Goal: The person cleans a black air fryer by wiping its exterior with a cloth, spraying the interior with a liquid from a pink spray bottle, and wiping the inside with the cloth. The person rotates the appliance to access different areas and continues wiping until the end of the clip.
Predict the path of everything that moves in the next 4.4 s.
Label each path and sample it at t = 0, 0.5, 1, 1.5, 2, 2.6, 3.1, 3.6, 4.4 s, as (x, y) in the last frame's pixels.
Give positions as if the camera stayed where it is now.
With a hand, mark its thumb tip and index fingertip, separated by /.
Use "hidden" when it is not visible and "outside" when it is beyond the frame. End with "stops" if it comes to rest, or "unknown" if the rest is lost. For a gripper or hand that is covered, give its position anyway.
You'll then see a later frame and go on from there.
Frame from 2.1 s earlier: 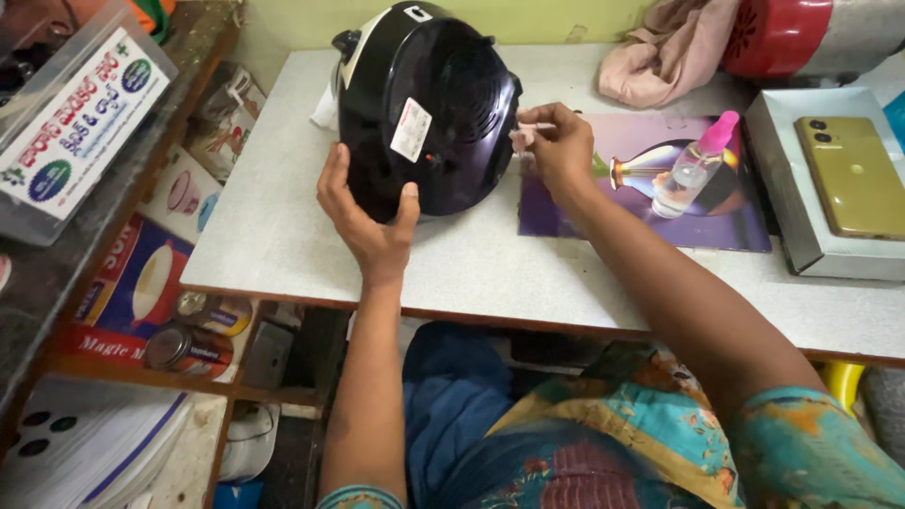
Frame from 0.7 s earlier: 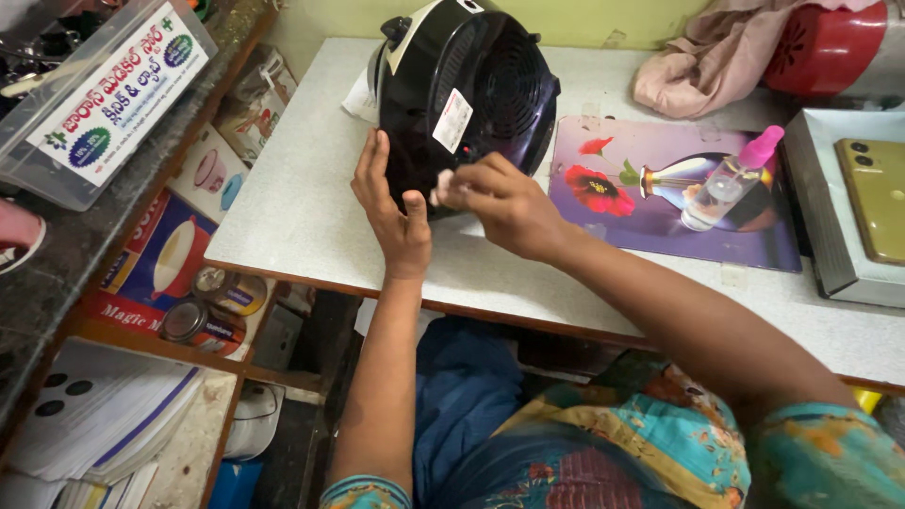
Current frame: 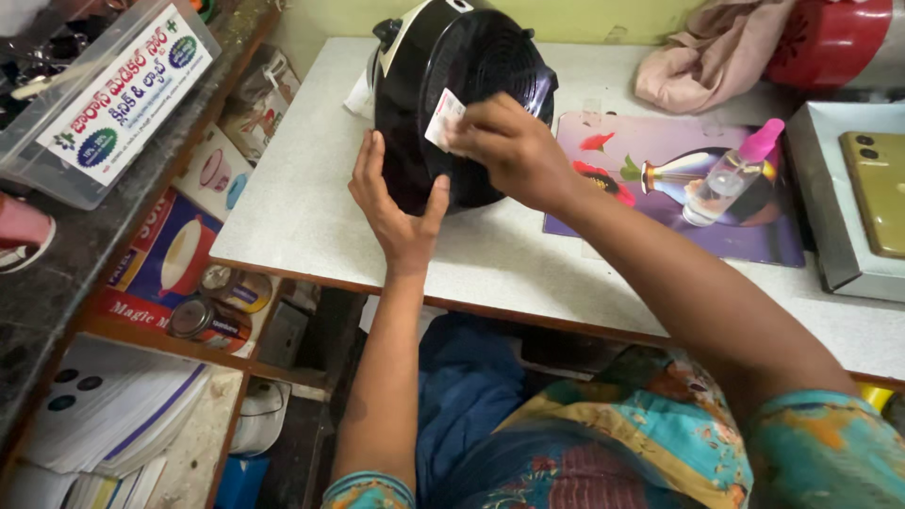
black appliance base: (460, 102) (461, 106) (454, 103) (466, 90) (483, 73) (484, 86) (457, 51) (431, 59) (465, 96)
small pink cloth: (452, 133) (503, 207) (510, 195) (520, 181) (531, 162) hidden hidden hidden hidden
left hand: (444, 180)/(377, 134) (445, 179)/(377, 136) (451, 186)/(358, 141) (407, 147)/(401, 132) (392, 93)/(403, 94) (399, 112)/(401, 104) (327, 111)/(358, 88) outside (483, 36)/outside
right hand: (462, 148)/(447, 137) (521, 212)/(507, 202) (504, 32)/(513, 37) (437, 136)/(517, 28) (415, 158)/(498, 38) (461, 177)/(530, 79) (438, 200)/(409, 103) (499, 81)/outside (547, 130)/(555, 146)

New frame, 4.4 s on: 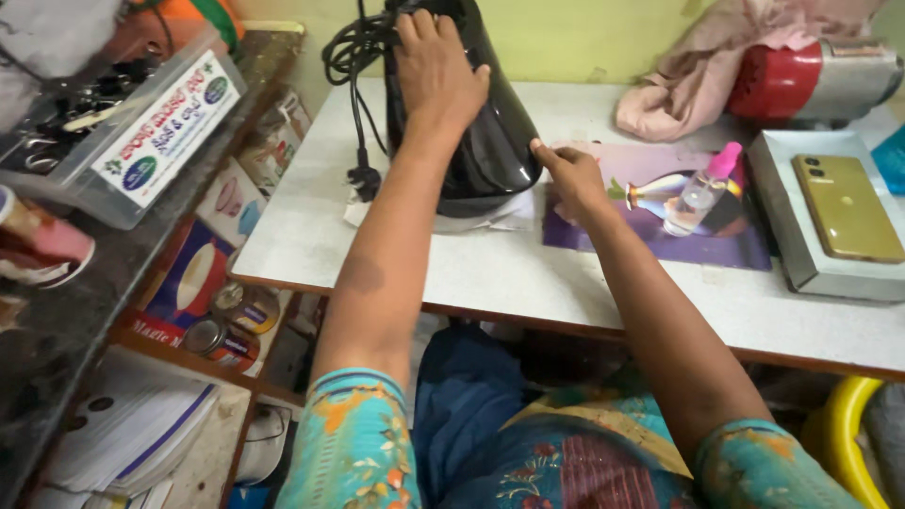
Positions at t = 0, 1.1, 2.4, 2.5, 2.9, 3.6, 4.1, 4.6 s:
black appliance base: (470, 120) (486, 135) (472, 124) (472, 122) (484, 125) (465, 158) (483, 170) (492, 177)
clear spray bottle with pink top: (700, 192) (700, 192) (700, 192) (700, 192) (694, 186) (572, 145) (505, 104) (489, 98)
left hand: (486, 70)/(442, 24) (434, 28)/(429, 17) (438, 65)/outside (455, 51)/outside (480, 77)/(418, 41) (496, 179)/(360, 99) (514, 196)/(362, 106) (514, 197)/(376, 94)
right hand: (541, 148)/(548, 164) (517, 220)/(520, 180) (665, 196)/(767, 150) (667, 202)/(779, 151) (691, 197)/(721, 152) (553, 192)/(579, 59) (488, 130)/(477, 25) (479, 138)/(444, 20)

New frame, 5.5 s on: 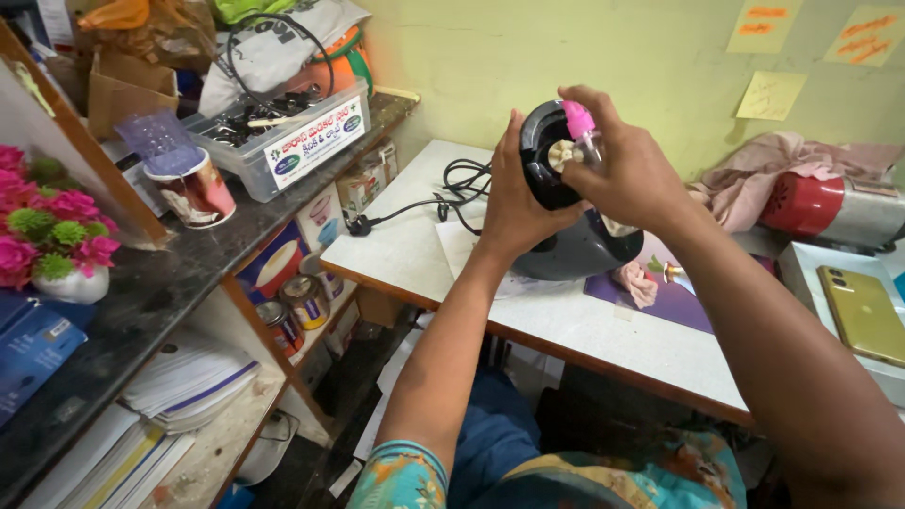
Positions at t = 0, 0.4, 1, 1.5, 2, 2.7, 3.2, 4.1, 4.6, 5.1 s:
clear spray bottle with pink top: (587, 140) (585, 145) (619, 124) (639, 156) (639, 196) (626, 187) (592, 184) (618, 108) (632, 144) (623, 146)
left hand: (588, 209)/(511, 114) (587, 207)/(511, 115) (588, 209)/(511, 115) (591, 208)/(514, 115) (593, 202)/(517, 110) (592, 206)/(523, 110) (600, 210)/(524, 110) (598, 213)/(535, 111) stops
right hand: (575, 171)/(574, 94) (574, 172)/(566, 92) (605, 152)/(604, 81) (625, 185)/(621, 113) (628, 222)/(629, 155) (613, 216)/(610, 142) (579, 213)/(576, 143) (608, 136)/(602, 72) (623, 172)/(615, 109) (612, 178)/(609, 105)

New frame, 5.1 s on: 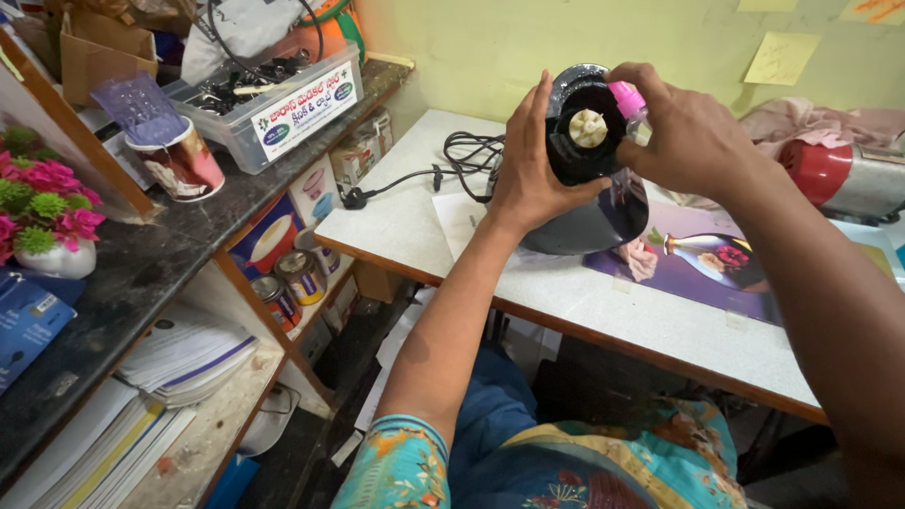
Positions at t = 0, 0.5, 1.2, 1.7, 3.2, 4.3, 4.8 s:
black appliance base: (588, 165) (588, 167) (591, 165) (592, 164) (593, 167) (579, 165) (572, 147)
small pink cloth: (638, 259) (638, 259) (638, 259) (638, 259) (638, 259) (596, 87) (603, 92)
clear spray bottle with pink top: (635, 117) (618, 113) (658, 114) (658, 152) (727, 233) (743, 225) (743, 225)
left hand: (606, 187)/(545, 73) (606, 185)/(546, 76) (608, 185)/(547, 75) (609, 188)/(551, 75) (601, 180)/(547, 86) (583, 170)/(509, 73) (583, 130)/(517, 41)
right hand: (622, 152)/(621, 72) (608, 141)/(600, 74) (642, 142)/(643, 75) (642, 178)/(634, 117) (697, 237)/(748, 208) (590, 88)/(583, 74) (600, 98)/(597, 93)

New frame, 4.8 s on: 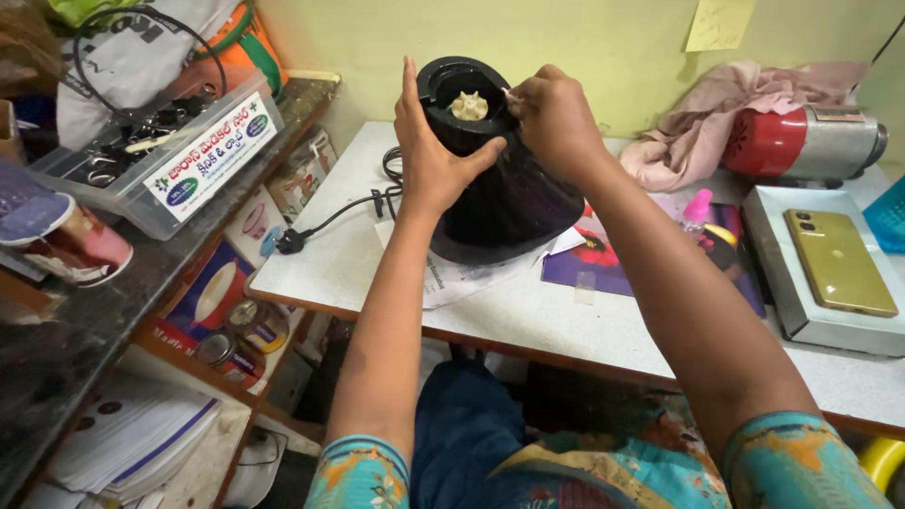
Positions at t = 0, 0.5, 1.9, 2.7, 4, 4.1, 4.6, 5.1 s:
black appliance base: (491, 167) (475, 168) (484, 163) (470, 169) stops
small pink cloth: (513, 100) (482, 112) (539, 107) (409, 117) (397, 109) (389, 129) (442, 85) (484, 133)
left hand: (501, 145)/(402, 59) (488, 130)/(390, 66) (466, 107)/(417, 85) (478, 165)/(398, 104) (469, 177)/(393, 120) (470, 181)/(400, 121) (465, 179)/(397, 119) (461, 167)/(389, 115)
right hand: (516, 101)/(513, 97) (488, 120)/(482, 110) (545, 95)/(540, 93) (424, 140)/(403, 119) (431, 125)/(407, 113) (417, 150)/(394, 139) (446, 94)/(444, 84) (490, 139)/(486, 130)

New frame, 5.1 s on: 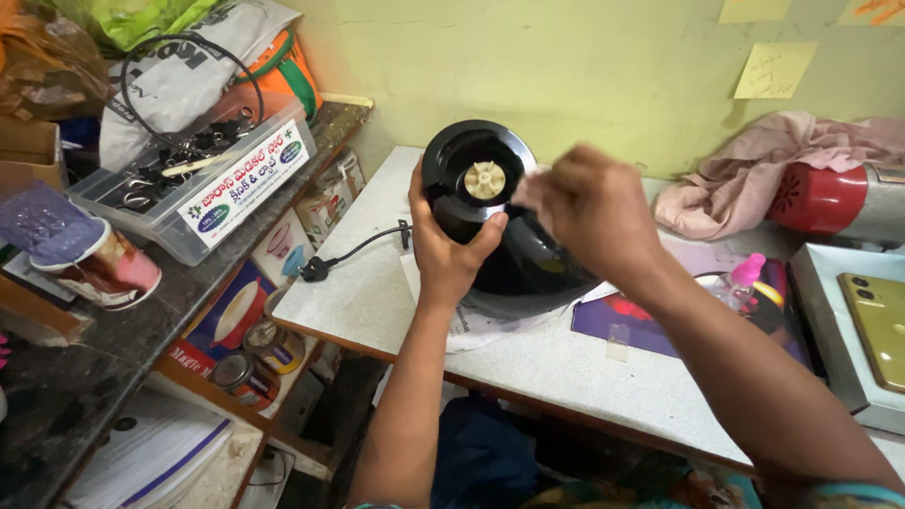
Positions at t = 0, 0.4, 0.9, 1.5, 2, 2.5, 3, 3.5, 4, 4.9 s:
black appliance base: (506, 223) (507, 224) (514, 228) (508, 229) (510, 226) (514, 218) (508, 224) (515, 228) (531, 231) (533, 229)
small pink cloth: (532, 189) (470, 137) (453, 172) (454, 165) (463, 151) (459, 175) (455, 199) (489, 220) (514, 196) (498, 158)
left hand: (501, 216)/(427, 156) (507, 218)/(430, 157) (514, 225)/(437, 156) (518, 228)/(442, 153) (516, 224)/(444, 155) (507, 222)/(433, 156) (512, 231)/(434, 156) (519, 234)/(441, 158) (543, 245)/(456, 163) (541, 245)/(462, 161)
right hand: (534, 189)/(531, 179) (468, 139)/(479, 137) (474, 167)/(458, 158) (472, 166)/(461, 151) (469, 147)/(474, 144) (534, 147)/(554, 139) (467, 199)/(465, 195) (509, 227)/(490, 221) (526, 184)/(523, 180) (548, 163)/(510, 158)

